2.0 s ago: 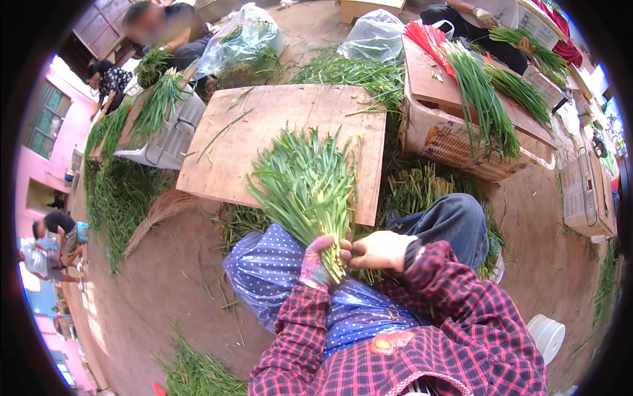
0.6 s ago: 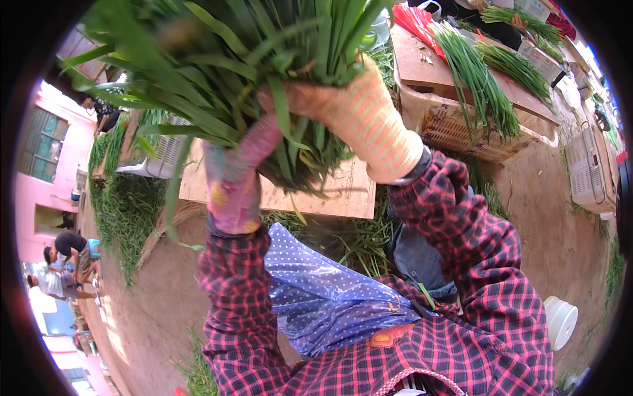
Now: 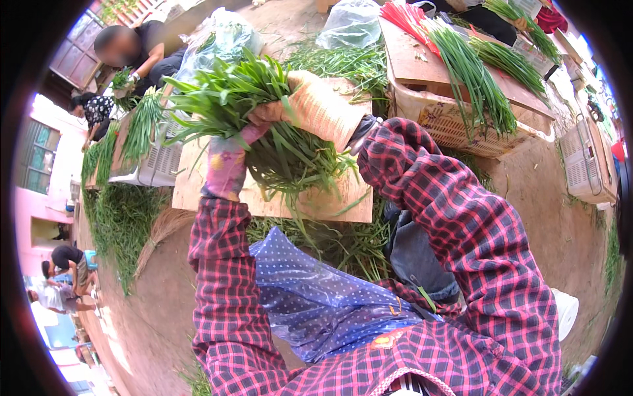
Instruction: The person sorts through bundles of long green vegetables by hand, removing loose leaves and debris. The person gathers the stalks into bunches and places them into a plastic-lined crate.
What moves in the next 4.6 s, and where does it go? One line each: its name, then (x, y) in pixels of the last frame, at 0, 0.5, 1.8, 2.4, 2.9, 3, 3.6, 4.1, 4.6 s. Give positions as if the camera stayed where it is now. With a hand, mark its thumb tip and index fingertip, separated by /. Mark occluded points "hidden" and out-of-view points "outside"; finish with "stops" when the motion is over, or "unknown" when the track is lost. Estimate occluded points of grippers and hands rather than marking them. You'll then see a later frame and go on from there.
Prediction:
bunch of long green garlic chives: (265, 127) (273, 140) (250, 189) (229, 229) (245, 260) (254, 256) (261, 285) (269, 307) (278, 320)
left hand: (264, 122)/(253, 99) (271, 139)/(272, 122) (181, 171)/(203, 167) (126, 240)/(150, 241) (136, 276)/(169, 284) (146, 266)/(181, 278) (164, 335)/(208, 329) (184, 370)/(212, 361) (191, 388)/(216, 371)
right hand: (249, 119)/(251, 91) (250, 141)/(256, 94) (329, 169)/(324, 171) (359, 248)/(365, 227) (334, 212)/(338, 210) (346, 218)/(351, 215) (303, 234)/(301, 228) (336, 248)/(338, 197) (357, 232)/(359, 228)

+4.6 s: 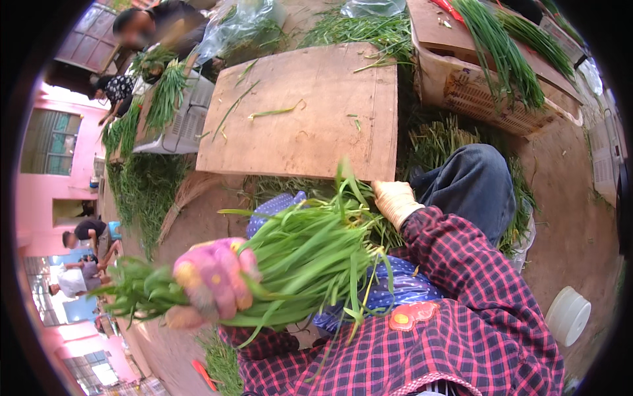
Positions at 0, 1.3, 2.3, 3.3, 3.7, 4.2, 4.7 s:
bunch of long green garlic chives: (282, 265) (279, 226) (271, 218) (280, 213) (271, 217) (279, 220) (272, 219)
left hand: (183, 332)/(212, 317) (198, 213)/(221, 203) (202, 242)/(215, 228) (207, 239)/(223, 224) (199, 241)/(217, 226) (205, 243)/(222, 227) (199, 234)/(219, 218)
right hand: (378, 196)/(380, 192) (352, 246)/(342, 233) (423, 205)/(409, 210) (497, 207)/(464, 207) (314, 221)/(343, 224) (443, 193)/(427, 193) (313, 201)/(335, 189)

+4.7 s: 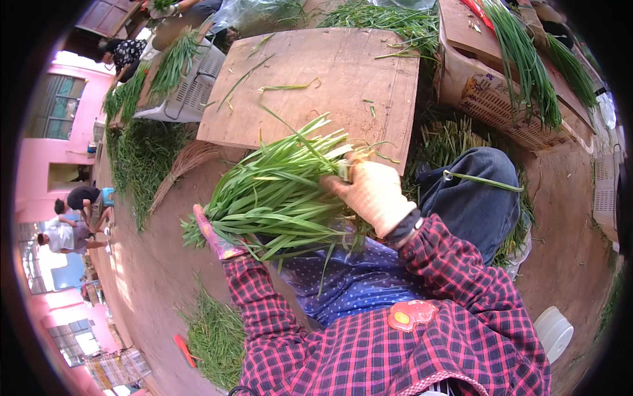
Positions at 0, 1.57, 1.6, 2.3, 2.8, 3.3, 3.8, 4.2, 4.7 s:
bunch of long green garlic chives: (275, 198) (259, 212) (262, 214) (264, 215) (256, 229) (264, 230) (259, 225) (265, 227) (265, 229)
left hand: (195, 207)/(218, 192) (176, 215)/(197, 203) (177, 213)/(199, 202) (174, 213)/(194, 204) (169, 234)/(186, 221) (187, 232)/(202, 221) (194, 241)/(207, 229) (206, 239)/(219, 226) (206, 238)/(219, 227)
right hand: (322, 184)/(345, 175) (309, 229)/(299, 210) (308, 240)/(300, 217) (358, 206)/(362, 184) (403, 201)/(398, 202) (332, 189)/(321, 214) (326, 221)/(332, 202) (402, 207)/(397, 205) (347, 173)/(338, 181)

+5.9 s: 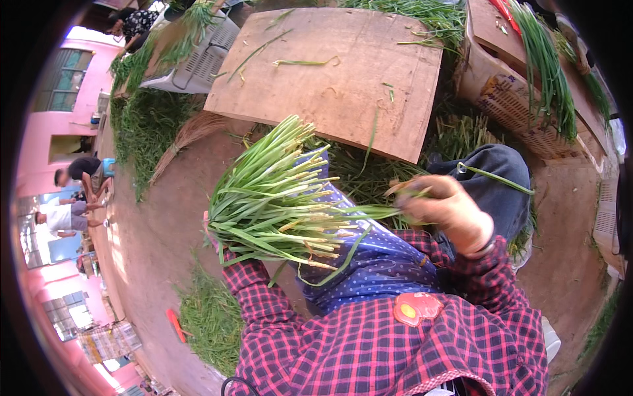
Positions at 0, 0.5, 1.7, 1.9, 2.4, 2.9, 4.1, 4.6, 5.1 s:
right hand: (405, 202)/(394, 202) (375, 161)/(368, 164) (383, 154)/(383, 151) (449, 135)/(459, 125) (456, 122)/(450, 115) (355, 180)/(358, 179) (396, 138)/(397, 140) (312, 176)/(320, 174) (382, 191)/(381, 200)

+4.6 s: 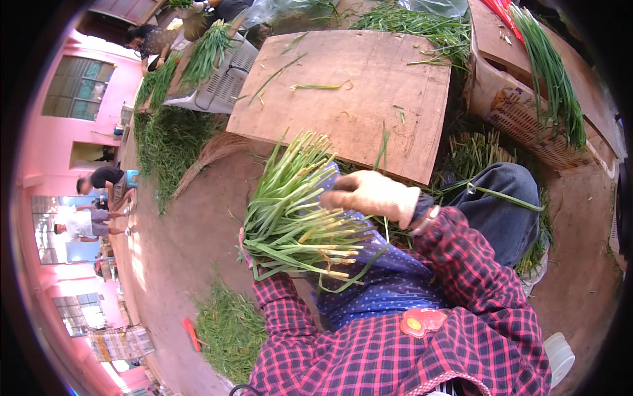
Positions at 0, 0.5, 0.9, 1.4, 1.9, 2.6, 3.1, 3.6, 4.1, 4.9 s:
bunch of long green garlic chives: hidden (267, 210) (232, 199) (185, 185) (175, 198) (193, 172) (258, 160) (256, 129) (257, 85) (256, 98)
right hand: (325, 202)/(334, 199) (389, 215)/(388, 223) (387, 167)/(388, 125) (387, 214)/(385, 197) (414, 173)/(418, 92) (456, 179)/(451, 131) (371, 207)/(360, 197) (402, 190)/(394, 194) (338, 181)/(326, 156) (449, 168)/(444, 175)

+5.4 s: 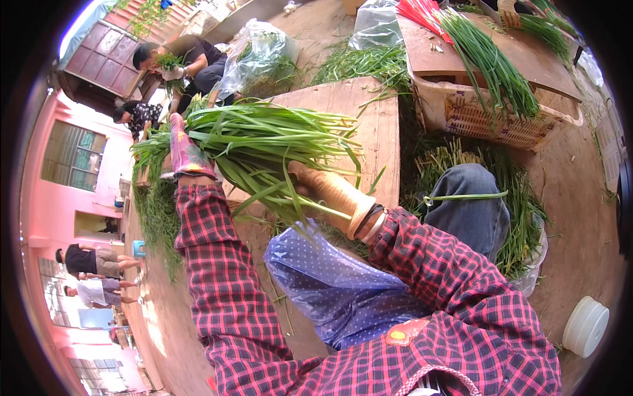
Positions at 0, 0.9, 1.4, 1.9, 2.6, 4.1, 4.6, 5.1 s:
bunch of long green garlic chives: (255, 148) (242, 151) hidden hidden (251, 164) (243, 172) (244, 176) (247, 170)
left hand: (163, 114)/(187, 108) (143, 138)/(165, 126) unknown
right hand: (295, 165)/(288, 178) (340, 192)/(339, 205) (338, 202)/(328, 209) (297, 178)/(297, 155) (341, 180)/(355, 149) (339, 168)/(329, 166) (357, 171)/(347, 169) (328, 157)/(313, 170)

